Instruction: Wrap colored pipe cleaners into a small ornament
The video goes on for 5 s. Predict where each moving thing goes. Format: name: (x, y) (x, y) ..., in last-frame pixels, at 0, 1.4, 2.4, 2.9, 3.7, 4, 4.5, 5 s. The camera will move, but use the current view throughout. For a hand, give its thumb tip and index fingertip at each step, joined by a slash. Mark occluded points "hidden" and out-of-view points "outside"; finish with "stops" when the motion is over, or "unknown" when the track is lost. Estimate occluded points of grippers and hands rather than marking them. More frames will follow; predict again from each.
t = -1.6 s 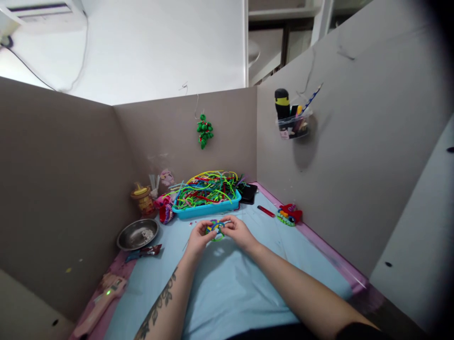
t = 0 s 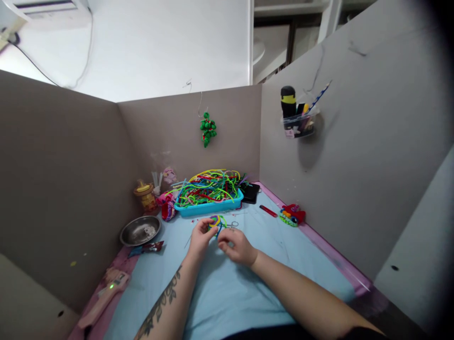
right hand: (220, 242)/(217, 244) (223, 225)/(227, 230) (220, 233)/(217, 226) (226, 220)/(225, 218) (222, 225)/(224, 229) (219, 235)/(220, 231) (222, 234)/(221, 230) (224, 224)/(226, 226)

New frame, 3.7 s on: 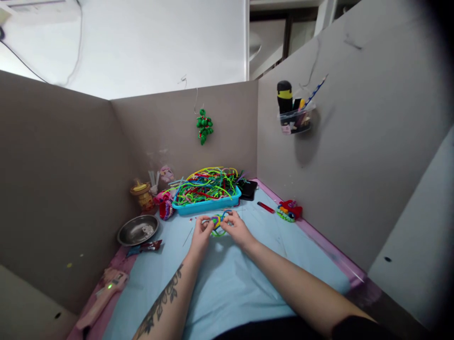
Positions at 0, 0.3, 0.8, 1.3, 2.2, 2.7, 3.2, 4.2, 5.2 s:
multicolored pipe cleaner ornament: (218, 224) (218, 225) (217, 226) (217, 227) (220, 231) (221, 233) (217, 230) (215, 223) (215, 222)
left hand: (215, 222)/(210, 220) (214, 222)/(207, 218) (221, 226)/(212, 220) (217, 224)/(210, 220) (220, 228)/(215, 222) (221, 230)/(218, 225) (216, 224)/(211, 220) (217, 225)/(209, 218) (220, 227)/(212, 217)
right hand: (220, 223)/(223, 227) (217, 233)/(218, 229) (220, 232)/(219, 228) (223, 222)/(224, 223) (226, 218)/(226, 219) (224, 218)/(224, 219) (221, 224)/(222, 222) stops

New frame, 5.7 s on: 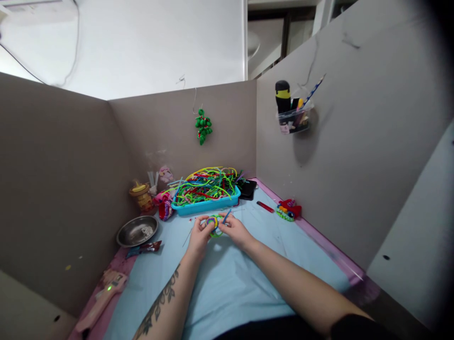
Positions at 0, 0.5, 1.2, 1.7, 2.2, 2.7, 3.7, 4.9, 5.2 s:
multicolored pipe cleaner ornament: (215, 224) (219, 219) (216, 227) (221, 234) (222, 235) (221, 236) (215, 227) (218, 231) (219, 233)
left hand: (214, 223)/(209, 218) (215, 226)/(215, 220) (215, 231)/(218, 227) (220, 236)/(222, 234) (221, 238)/(223, 235) (221, 239)/(221, 238) (221, 232)/(215, 216) (214, 240)/(217, 220) (216, 242)/(218, 220)

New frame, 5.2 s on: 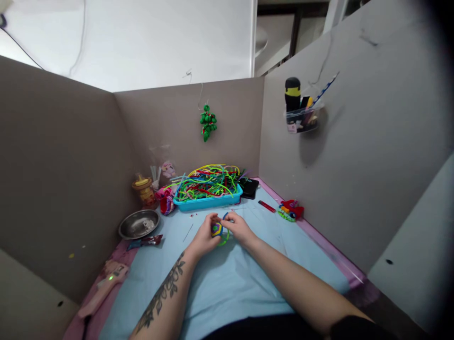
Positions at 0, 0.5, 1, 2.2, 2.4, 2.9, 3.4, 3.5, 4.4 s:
multicolored pipe cleaner ornament: (220, 230) (222, 219) (219, 218) (219, 217) (217, 217) (217, 221) stops
left hand: (217, 238)/(219, 217) (216, 228)/(213, 212) (219, 222)/(214, 210) (220, 222)/(213, 212) (219, 223)/(212, 211) (220, 223)/(214, 214) (227, 227)/(214, 212) (224, 224)/(212, 211) (223, 226)/(215, 213)
right hand: (221, 221)/(225, 225) (227, 213)/(229, 220) (225, 215)/(227, 220) stops

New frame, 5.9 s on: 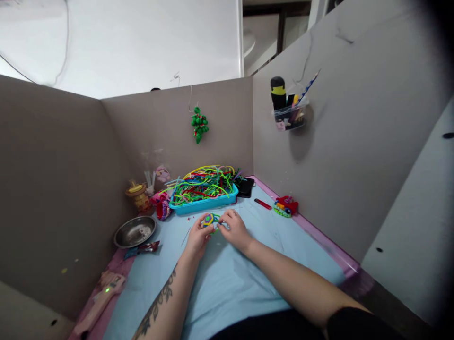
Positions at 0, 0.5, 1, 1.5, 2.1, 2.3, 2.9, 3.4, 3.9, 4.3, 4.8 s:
multicolored pipe cleaner ornament: (210, 221) (209, 219) (212, 220) (212, 220) (213, 222) (215, 225) (217, 226) (219, 218) (213, 220) (217, 226) (216, 229)
left hand: (215, 225)/(209, 214) (214, 224)/(208, 212) (219, 228)/(212, 213) (213, 222)/(209, 213) (212, 222)/(207, 215) (216, 227)/(212, 217) (215, 226)/(211, 216) (219, 227)/(215, 214) (214, 224)/(213, 217) (215, 224)/(216, 219) (216, 224)/(218, 222)
right hand: (220, 225)/(218, 225) (220, 221)/(218, 225) (217, 223)/(219, 226) (220, 217)/(221, 223) (222, 220)/(221, 222) (222, 220)/(222, 223) (221, 219)/(221, 224) (227, 214)/(225, 219) (221, 222)/(220, 222) (220, 227)/(218, 226) (220, 227)/(218, 229)

